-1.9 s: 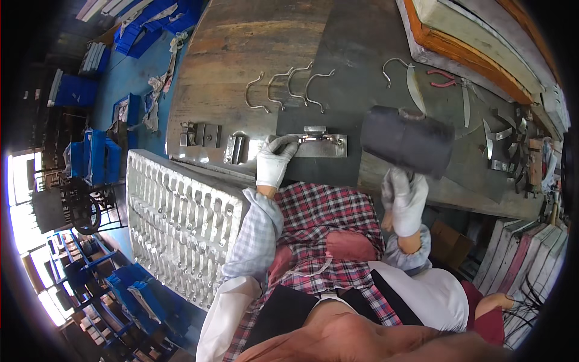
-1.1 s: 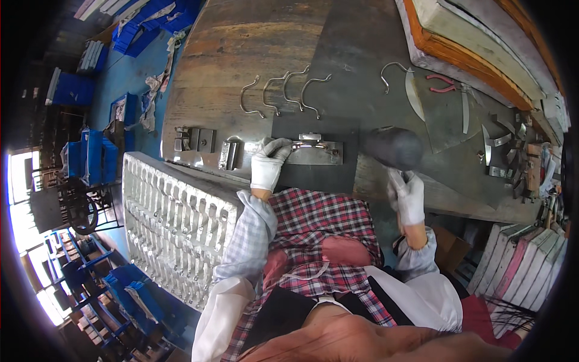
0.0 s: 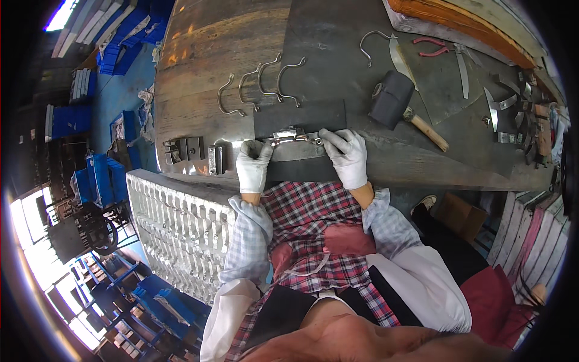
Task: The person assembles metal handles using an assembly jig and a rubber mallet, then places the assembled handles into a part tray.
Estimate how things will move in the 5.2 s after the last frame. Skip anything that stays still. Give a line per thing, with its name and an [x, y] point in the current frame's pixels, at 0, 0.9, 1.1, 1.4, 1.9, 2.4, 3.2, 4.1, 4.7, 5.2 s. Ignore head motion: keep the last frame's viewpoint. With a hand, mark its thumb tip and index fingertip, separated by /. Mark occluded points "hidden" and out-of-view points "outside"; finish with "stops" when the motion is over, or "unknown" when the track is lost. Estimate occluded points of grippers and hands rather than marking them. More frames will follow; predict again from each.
black rubber mallet with wooden handle: [403, 109] [392, 103] [389, 133] [382, 117] [393, 114] [393, 114] [393, 114] [404, 136] [418, 126] [418, 126]
curved metal handle: [295, 138] [296, 128] [297, 132] [297, 132] [294, 137] [311, 143] [309, 81] stops
curved metal handle: [367, 34] [367, 34] [367, 34] [367, 34] [367, 34] [367, 34] [323, 125] [319, 169] [300, 135] [298, 138]
left hand: [270, 145]/[264, 148] [276, 139]/[273, 132] [276, 142]/[274, 136] [274, 143]/[270, 140] [271, 146]/[265, 151] [258, 140]/[259, 137] [316, 148]/[325, 143] [310, 167]/[304, 173] [278, 145]/[273, 140] [272, 145]/[268, 145]
right hand: [325, 142]/[323, 134] [397, 126]/[406, 113] [375, 157]/[369, 166] [381, 140]/[391, 131] [326, 143]/[324, 135] [307, 154]/[306, 141] [344, 174]/[340, 165] [408, 146]/[408, 137] [310, 151]/[312, 143] [329, 144]/[328, 138]

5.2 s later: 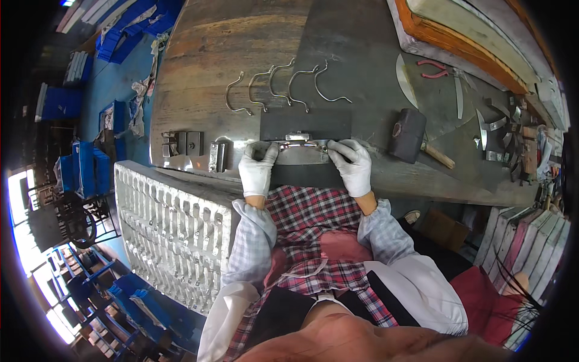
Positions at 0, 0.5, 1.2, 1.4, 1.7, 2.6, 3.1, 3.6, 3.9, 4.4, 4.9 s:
left hand: [274, 148]/[270, 148] [273, 147]/[269, 152] [241, 82]/[233, 78] [254, 83]/[249, 78] [257, 88]/[253, 85] [142, 191]/[144, 190] [146, 186]/[157, 188] [150, 194]/[147, 188] [124, 180]/[123, 179] [131, 201]/[130, 194] [178, 261]/[173, 257]
right hand: [331, 152]/[332, 145] [319, 153]/[319, 137] [288, 99]/[284, 88] [309, 100]/[295, 96] [326, 90]/[312, 88] [312, 73]/[302, 76] [228, 135]/[220, 133] [192, 214]/[173, 222] [226, 218]/[211, 221] [229, 217]/[219, 219] [223, 261]/[209, 251]

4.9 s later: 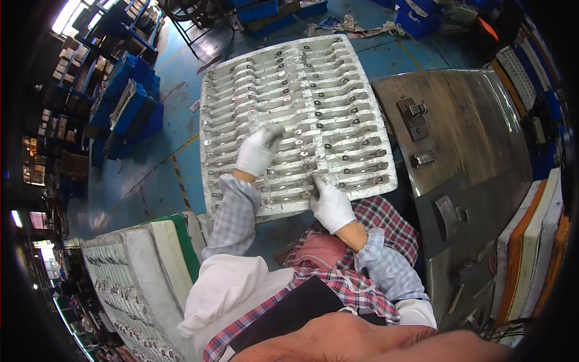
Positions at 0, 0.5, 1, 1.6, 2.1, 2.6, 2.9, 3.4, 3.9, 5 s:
black rubber mallet with wooden handle: [470, 281] [470, 281] [470, 281] [470, 281] [470, 281] [470, 281] [470, 281] [470, 281] [470, 281] [450, 264]
curved metal handle: hidden hidden hidden hidden hidden hidden hidden hidden [450, 159] [424, 219]
curved metal handle: hidden hidden hidden hidden [461, 182] [457, 186] [464, 186] [476, 209] stops
curved metal handle: hidden hidden hidden hidden [474, 185] [484, 222] stops
left hand: [279, 139]/[281, 131] [296, 179]/[313, 168] [297, 177]/[311, 164] [296, 145]/[298, 138] [292, 130]/[291, 123] [279, 107]/[278, 100] [445, 132]/[441, 132] [448, 196]/[464, 187] [445, 159]/[449, 164] [422, 222]/[420, 218]
right hand: [316, 196]/[317, 175] [296, 193]/[297, 182] [294, 194]/[294, 184] [323, 184]/[321, 178] [480, 192]/[479, 189] [471, 228]/[474, 222] [461, 199]/[465, 195] [472, 264]/[477, 261] [453, 284]/[460, 283] [446, 265]/[453, 259]

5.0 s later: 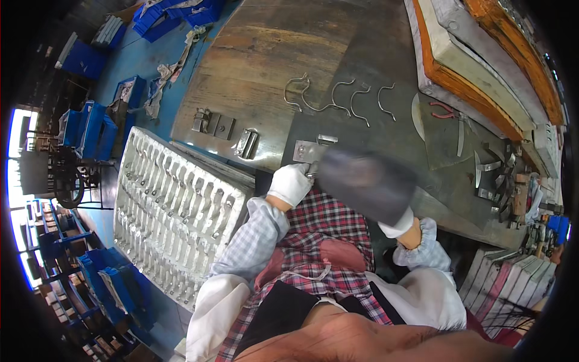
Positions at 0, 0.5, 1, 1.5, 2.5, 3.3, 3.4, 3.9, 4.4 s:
black rubber mallet with wooden handle: [369, 186] [415, 169] [415, 169] [415, 169] [386, 159] [404, 151] stops
curved metal handle: [312, 169] [311, 156] [321, 150] [317, 149] [315, 147] [315, 151] [309, 149] [251, 116] [252, 89]
left hand: [313, 174]/[310, 171] [296, 150]/[305, 161] [298, 149]/[293, 149] [293, 148]/[288, 146] [293, 149]/[288, 146] [289, 150]/[282, 150] [289, 148]/[282, 149] [252, 95]/[245, 98] [285, 99]/[277, 98]
right hand: [364, 192]/[368, 177] [323, 180]/[323, 176] [344, 162]/[346, 154] [340, 161]/[342, 154] [385, 172]/[396, 164] [339, 161]/[343, 151] [337, 159]/[342, 146] [311, 170]/[325, 135] [402, 167]/[409, 161]

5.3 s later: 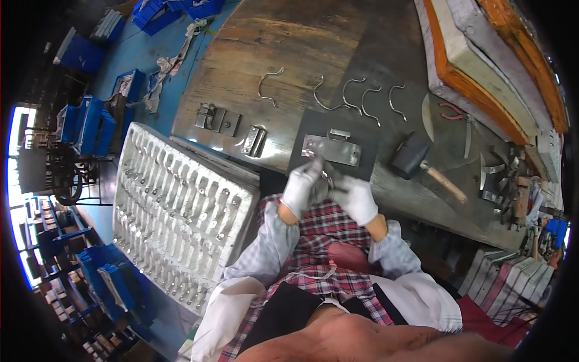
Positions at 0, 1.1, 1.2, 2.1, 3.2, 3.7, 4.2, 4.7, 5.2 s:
black rubber mallet with wooden handle: [420, 163] [420, 163] [420, 163] [420, 163] [420, 163] [402, 147] [413, 162] [426, 164] [426, 164]
curved metal handle: [326, 176] [324, 144] [325, 143] [323, 145] [289, 85] [281, 91] stops
curved metal handle: [327, 108] [327, 108] [327, 108] [327, 108] [327, 108] [322, 178] [325, 166] [328, 148] [329, 146]
left hand: [316, 159]/[324, 169] [302, 142]/[300, 139] [305, 142]/[303, 137] [301, 144]/[295, 142] [292, 95]/[292, 87] [323, 166]/[316, 163] [327, 177]/[323, 179] [307, 150]/[302, 145] [301, 145]/[298, 143]
right hand: [333, 194]/[332, 184] [422, 171]/[427, 155] [421, 179]/[426, 164] [374, 163]/[378, 153] [389, 183]/[409, 169] [394, 152]/[389, 159] [413, 183]/[418, 173] [343, 160]/[345, 155] [349, 161]/[352, 153]

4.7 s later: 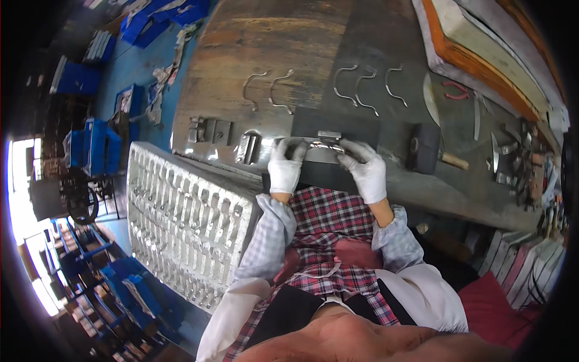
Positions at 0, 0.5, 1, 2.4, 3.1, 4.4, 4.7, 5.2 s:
black rubber mallet with wooden handle: [432, 152] [432, 152] [432, 152] [420, 147] [432, 153] [365, 162] [409, 133] [414, 141]
curved metal handle: [324, 144] [324, 142] [297, 147] [287, 80] stops
curved metal handle: [336, 83] [336, 83] [336, 83] [336, 162] [322, 140] [317, 148] [324, 156] [319, 143]
left hand: [304, 147]/[299, 142] [297, 142]/[294, 141] [285, 126]/[287, 122] [332, 173]/[324, 169] [297, 145]/[294, 143] [301, 145]/[300, 139] [303, 146]/[300, 144] [296, 143]/[296, 139]
right hand: [342, 154]/[344, 148] [349, 154]/[351, 146] [368, 164]/[359, 155] [427, 171]/[429, 165] [353, 152]/[355, 143] [362, 179]/[370, 171] [404, 155]/[417, 136] [331, 153]/[334, 146]

